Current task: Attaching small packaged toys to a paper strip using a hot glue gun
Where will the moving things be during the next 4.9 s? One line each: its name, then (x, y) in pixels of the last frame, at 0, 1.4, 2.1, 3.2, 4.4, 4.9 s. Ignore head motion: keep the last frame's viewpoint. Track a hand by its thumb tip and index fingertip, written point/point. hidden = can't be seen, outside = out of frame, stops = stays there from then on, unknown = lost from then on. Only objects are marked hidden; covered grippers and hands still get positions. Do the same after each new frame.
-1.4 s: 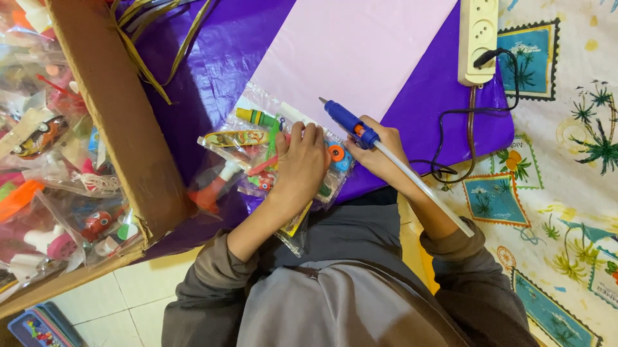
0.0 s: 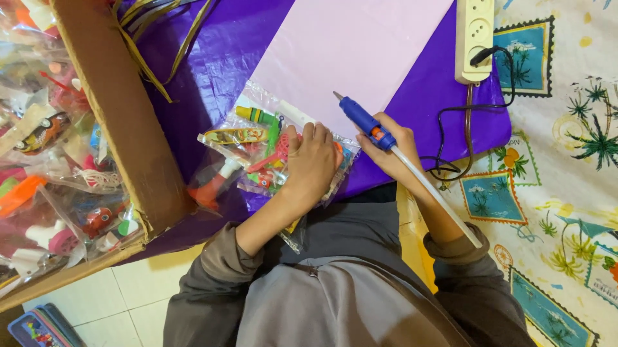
blue hot glue gun: (367, 122) (405, 128) (438, 165) (372, 147) (370, 146) (379, 145)
bagged blue and orange toy: (339, 155) (339, 155) (340, 141) (335, 124) stops
left hand: (335, 149)/(325, 137) (350, 181)/(335, 140) (346, 159)/(326, 137) (344, 126)/(328, 118) (344, 127)/(327, 119) (346, 131)/(329, 120)
right hand: (362, 141)/(365, 132) (384, 138)/(382, 133) (418, 171)/(409, 171) (370, 161)/(376, 157) (373, 160)/(388, 164) (378, 161)/(384, 158)

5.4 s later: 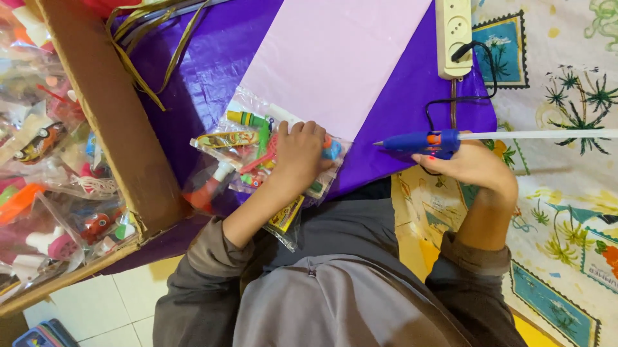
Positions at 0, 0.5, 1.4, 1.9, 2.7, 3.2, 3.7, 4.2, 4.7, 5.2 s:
blue hot glue gun: (423, 145) (408, 141) (408, 132) (401, 156) (391, 166) (369, 158) (367, 157) (368, 158) (370, 158) (365, 154)
bagged blue and orange toy: (331, 149) (335, 154) (335, 154) (335, 154) (334, 135) (333, 133) (333, 133) (332, 136) stops
left hand: (334, 163)/(319, 136) (327, 168)/(321, 134) (337, 174)/(327, 142) (336, 171)/(328, 140) (344, 137)/(330, 130) stops
right hand: (415, 158)/(406, 154) (401, 157)/(412, 167) (392, 147)/(404, 161) (393, 166)/(398, 170) (385, 177)/(393, 179) (366, 167)/(376, 167) (363, 168)/(374, 164) (364, 168)/(379, 169) (366, 170)/(382, 169) (369, 166)/(382, 167)

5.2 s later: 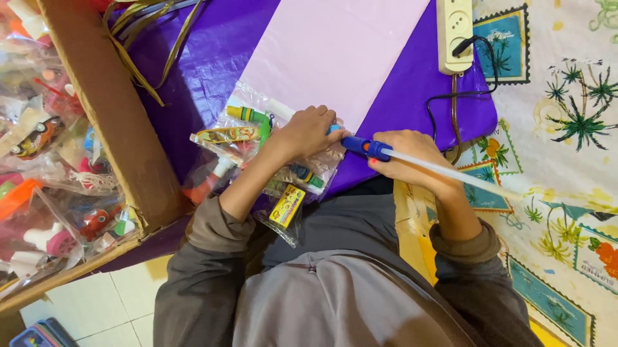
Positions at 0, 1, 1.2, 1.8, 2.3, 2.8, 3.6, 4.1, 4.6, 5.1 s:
blue hot glue gun: (367, 147) (413, 137) (408, 137) (406, 141) (407, 142) (405, 141) (416, 140) (403, 158) (386, 159) (381, 159)
bagged blue and orange toy: (334, 129) (345, 142) (334, 133) stops
left hand: (347, 133)/(331, 126) (334, 161)/(332, 132) (331, 162)/(333, 135) (332, 161)/(335, 136) (350, 167)/(338, 139) (342, 146)/(343, 136) (341, 135)/(344, 136) (341, 142)/(341, 135) (340, 135)/(340, 131) (341, 133)/(341, 129)
right hand: (371, 159)/(384, 161) (400, 151)/(403, 152) (396, 153)/(399, 152) (397, 157)/(397, 154) (397, 154)/(398, 154) (396, 153)/(397, 154) (397, 149)/(403, 160) (395, 170)/(396, 172) (378, 170)/(385, 170) (376, 168)/(385, 170)

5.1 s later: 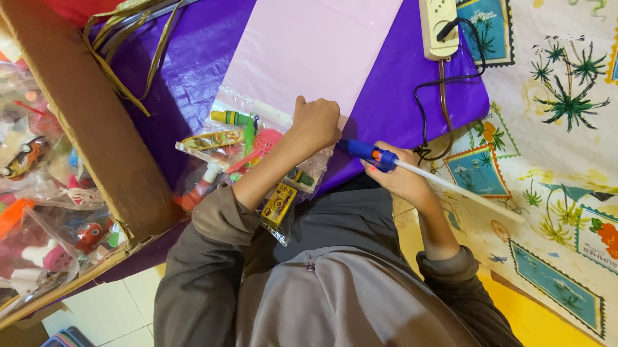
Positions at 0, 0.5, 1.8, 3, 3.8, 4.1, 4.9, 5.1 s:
blue hot glue gun: (370, 154) (368, 156) (373, 147) (398, 136) (366, 89) stops
left hand: (330, 130)/(329, 126) (330, 129)/(330, 126) (330, 134)/(331, 131) (332, 149)/(335, 137) (333, 148)/(336, 135) (339, 146)/(331, 131) (305, 130)/(301, 125) (305, 130)/(302, 127)
right hand: (365, 164)/(374, 165) (364, 165)/(376, 168) (370, 157)/(380, 160) (383, 144)/(390, 135) (386, 109)/(369, 75) (393, 111)/(373, 74) (353, 148)/(332, 137) (353, 153)/(332, 136)

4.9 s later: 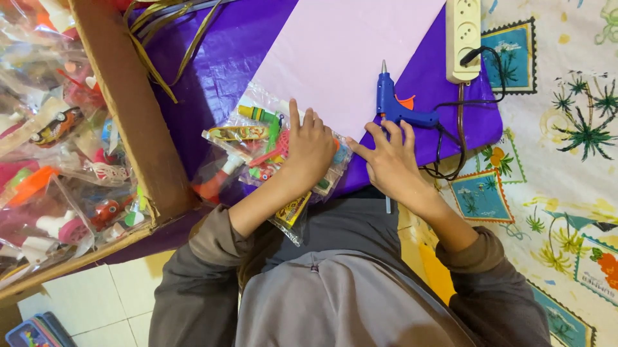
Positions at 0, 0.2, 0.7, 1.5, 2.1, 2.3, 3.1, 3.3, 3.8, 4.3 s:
bagged blue and orange toy: (340, 150) (340, 150) (340, 150) (340, 150) (340, 150) (340, 150) (325, 146) (324, 147) (337, 150) (337, 150)
bagged yellow toy skateboard: (238, 133) (238, 133) (238, 133) (238, 133) (238, 133) (209, 132) (240, 125) (238, 114) (240, 131) (240, 131)
bagged pink toy racket: (280, 147) (280, 147) (280, 147) (280, 147) (280, 147) (280, 147) (296, 128) (296, 130) (284, 140) (272, 149)
left hand: (327, 134)/(323, 129) (327, 135)/(323, 131) (323, 125)/(317, 131) (312, 119)/(308, 128) (273, 157)/(272, 124) (272, 127)/(271, 113) (226, 140)/(233, 148) (233, 134)/(241, 131) (319, 132)/(315, 122) (327, 130)/(321, 127)
right hand: (373, 157)/(353, 144) (372, 162)/(353, 143) (374, 162)/(357, 148) (364, 151)/(344, 142) (357, 158)/(334, 127) (315, 176)/(287, 165) (316, 138)/(305, 131) (315, 144)/(299, 130) (349, 142)/(330, 136) (369, 154)/(351, 147)

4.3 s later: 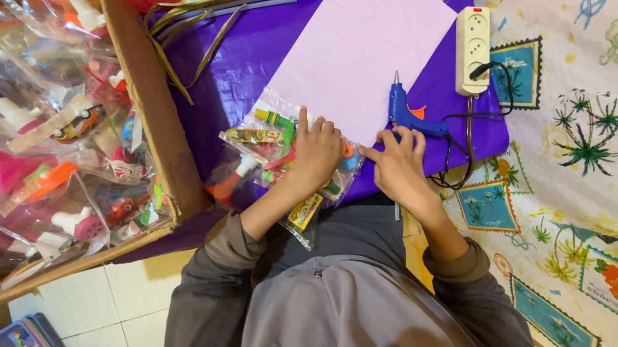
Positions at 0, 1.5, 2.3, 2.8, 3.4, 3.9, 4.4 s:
right hand: (382, 163)/(364, 155) (373, 174)/(361, 158) (370, 166)/(347, 137) (373, 178)/(362, 144) (372, 169)/(353, 150) (363, 161)/(346, 143) (362, 155)/(348, 145)

